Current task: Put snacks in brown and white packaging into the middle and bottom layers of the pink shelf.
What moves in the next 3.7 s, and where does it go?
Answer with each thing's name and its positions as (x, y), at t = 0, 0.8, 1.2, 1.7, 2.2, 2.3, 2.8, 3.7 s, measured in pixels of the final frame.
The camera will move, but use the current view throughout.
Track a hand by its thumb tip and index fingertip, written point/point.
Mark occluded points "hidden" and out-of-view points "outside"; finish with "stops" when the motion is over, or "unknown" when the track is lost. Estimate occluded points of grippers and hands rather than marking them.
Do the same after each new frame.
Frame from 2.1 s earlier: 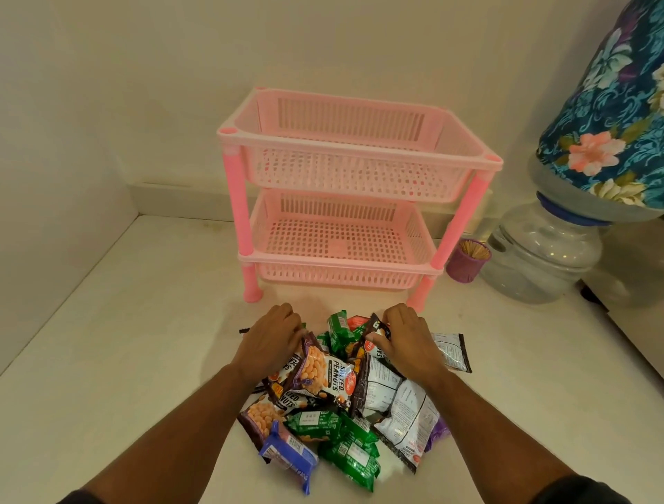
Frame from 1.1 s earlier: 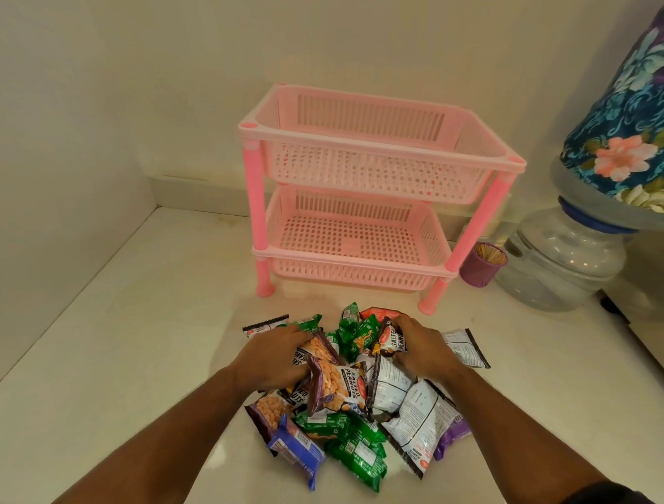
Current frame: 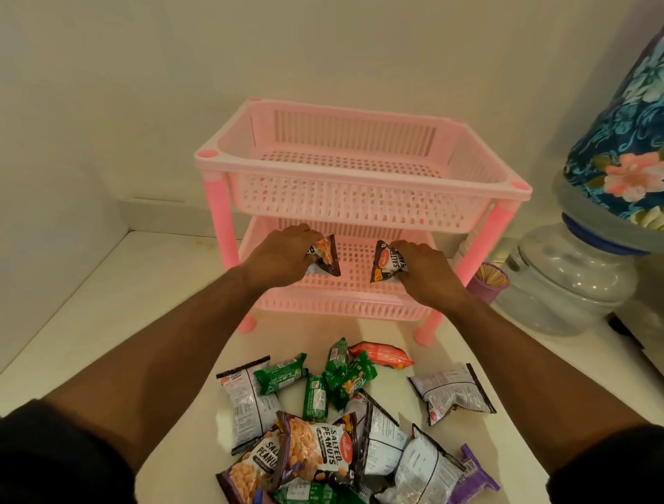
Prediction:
brown salted peanuts packet: (322, 256) (316, 276) (317, 277) (304, 275) (279, 287) stops
brown salted peanuts packet: (389, 262) (383, 283) (378, 286) (377, 285) (387, 288) stops
brown salted peanuts packet: (316, 448) (316, 448) (316, 448) (316, 448) (316, 448) (316, 448) (316, 448) (339, 445)
white-backed snack packet: (451, 393) (451, 393) (451, 393) (451, 393) (451, 393) (451, 393) (451, 393) (435, 392)
left hand: (313, 256)/(319, 238) (315, 279)/(308, 269) (309, 284)/(307, 283) (297, 280)/(293, 284) (316, 268)/(315, 260) (327, 276)/(329, 264) (377, 380)/(379, 361) (339, 466)/(338, 412)
right hand: (396, 275)/(392, 248) (380, 283)/(380, 282) (375, 285)/(380, 277) (378, 282)/(375, 290) (390, 276)/(388, 275) (396, 283)/(393, 277) (423, 361)/(422, 338) (440, 408)/(440, 376)

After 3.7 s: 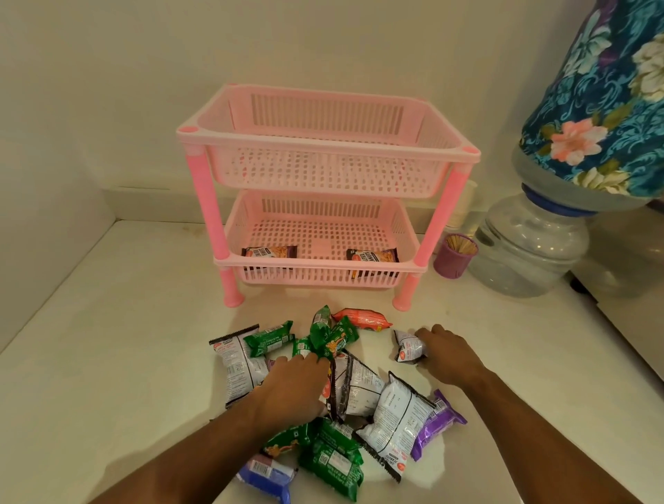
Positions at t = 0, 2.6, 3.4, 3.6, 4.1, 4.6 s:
brown salted peanuts packet: (323, 387) (266, 226) (263, 222) (261, 221) (270, 223) (270, 223)
white-backed snack packet: (411, 346) (363, 225) (363, 227) (364, 226) (374, 226) (374, 226)
left hand: (324, 408)/(323, 365) (292, 235)/(281, 211) (286, 234)/(279, 210) (285, 232)/(280, 209) (299, 228)/(299, 206) (297, 254)/(304, 240)
right hand: (416, 360)/(416, 334) (363, 232)/(370, 219) (355, 233)/(368, 216) (356, 231)/(368, 217) (358, 226)/(372, 216) (374, 248)/(379, 240)

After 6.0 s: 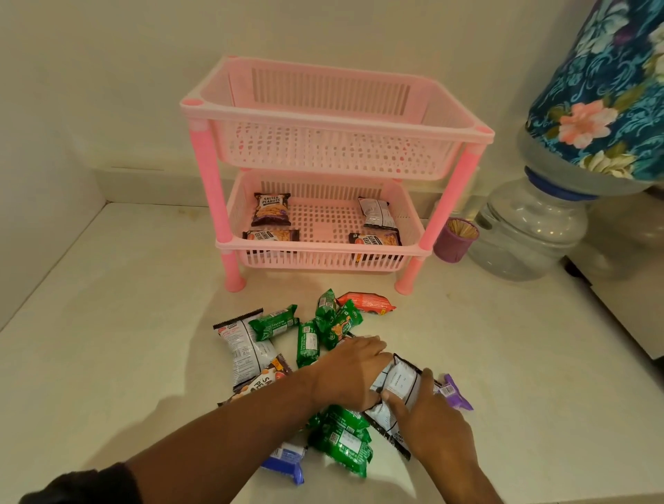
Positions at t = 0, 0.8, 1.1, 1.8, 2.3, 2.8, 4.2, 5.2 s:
white-backed snack packet: (378, 376) (375, 326) (359, 272) (322, 194) (329, 203) (333, 210) (333, 208) (324, 204)
white-backed snack packet: (395, 396) (414, 334) (412, 283) (343, 214) (326, 234) (320, 238) (325, 227) (328, 230)
left hand: (380, 392)/(386, 352) (371, 328)/(380, 299) (354, 266)/(352, 241) (319, 190)/(309, 197) (322, 200)/(318, 197) (327, 210)/(322, 201) (319, 204)/(321, 196) (291, 287)/(294, 266)
right hand: (386, 387)/(424, 366) (407, 328)/(420, 309) (407, 268)/(414, 250) (345, 201)/(352, 190) (328, 229)/(335, 225) (319, 227)/(331, 222) (316, 236)/(320, 248) (333, 318)/(348, 317)

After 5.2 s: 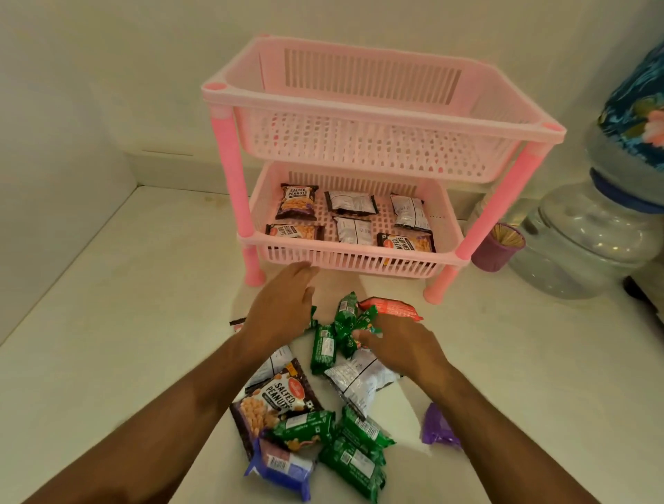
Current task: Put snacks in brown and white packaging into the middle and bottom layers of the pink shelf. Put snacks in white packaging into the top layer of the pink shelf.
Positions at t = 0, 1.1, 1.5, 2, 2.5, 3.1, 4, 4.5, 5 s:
white-backed snack packet: (272, 364) (253, 318) (247, 321) (307, 270) (354, 15) (323, 85) (299, 121) (296, 133) (295, 134)
white-backed snack packet: (362, 379) (382, 362) (402, 374) (436, 340) (509, 41) (453, 111) (451, 141) (455, 147) (455, 150)
left hand: (312, 289)/(317, 267) (278, 337)/(255, 311) (247, 331)/(237, 304) (308, 281)/(314, 245) (344, 44)/outside (307, 103)/(337, 63) (317, 110)/(311, 104) (307, 136)/(320, 119) (344, 91)/(334, 90)
right hand: (355, 327)/(370, 325) (376, 358)/(396, 345) (400, 358)/(404, 345) (433, 340)/(417, 312) (501, 51)/outside (465, 120)/(444, 104) (439, 127)/(456, 127) (441, 150)/(436, 139) (445, 116)/(453, 116)

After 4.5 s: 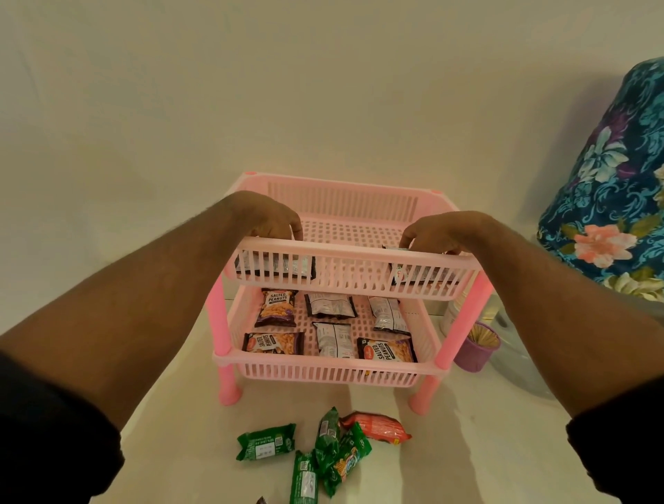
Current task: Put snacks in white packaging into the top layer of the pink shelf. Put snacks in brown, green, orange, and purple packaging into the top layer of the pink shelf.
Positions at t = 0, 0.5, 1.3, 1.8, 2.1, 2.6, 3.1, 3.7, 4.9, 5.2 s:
brown salted peanuts packet: outside outside outside outside outside outside outside outside (297, 209) (293, 217)
green biscuit packet: outside outside outside outside outside outside outside outside (373, 215) (354, 239)
left hand: (287, 262)/(298, 243) (319, 227)/(310, 225) (319, 402)/(313, 408) outside/(285, 496) outside outside/(262, 487) outside/(262, 483) outside/(268, 454) (300, 193)/(292, 202) (295, 211)/(287, 213)
right hand: (408, 269)/(404, 258) (408, 243)/(415, 240) (384, 341)/(392, 347) (350, 469)/(359, 470) (342, 500)/(348, 485) outside/(322, 491) outside outside (366, 221)/(365, 198) (358, 247)/(347, 234)

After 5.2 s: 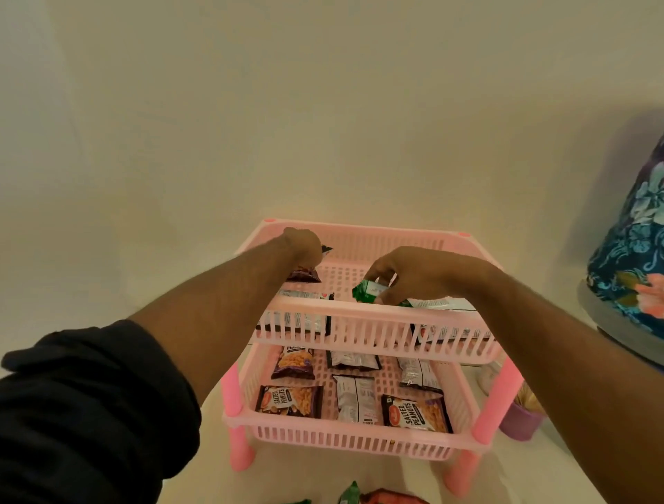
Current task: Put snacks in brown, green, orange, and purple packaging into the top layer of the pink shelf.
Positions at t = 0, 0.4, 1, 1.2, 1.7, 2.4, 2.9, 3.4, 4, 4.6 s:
brown salted peanuts packet: (308, 265) (296, 271) (303, 274) (304, 272) (304, 279) (304, 279) (304, 279) (304, 279) (304, 279) hidden
green biscuit packet: (371, 292) (375, 324) (374, 327) (376, 328) (374, 334) stops
orange snack packet: (394, 498) (394, 498) (394, 498) (394, 498) (394, 498) (394, 498) (394, 498) outside outside (432, 245)
purple snack packet: outside outside outside outside outside outside outside outside outside (631, 276)
left hand: (311, 259)/(303, 260) (320, 245)/(308, 239) (315, 279)/(301, 271) (313, 274)/(298, 270) (344, 254)/(330, 241) (416, 494)/(413, 475) outside/(405, 495) outside/(410, 491) outside/(484, 470) (426, 265)/(430, 224)
right hand: (376, 301)/(364, 285) (371, 321)/(353, 311) (371, 322)/(356, 315) (373, 323)/(357, 314) (385, 283)/(385, 283) (471, 503)/outside outside outside outside (568, 283)/(569, 244)

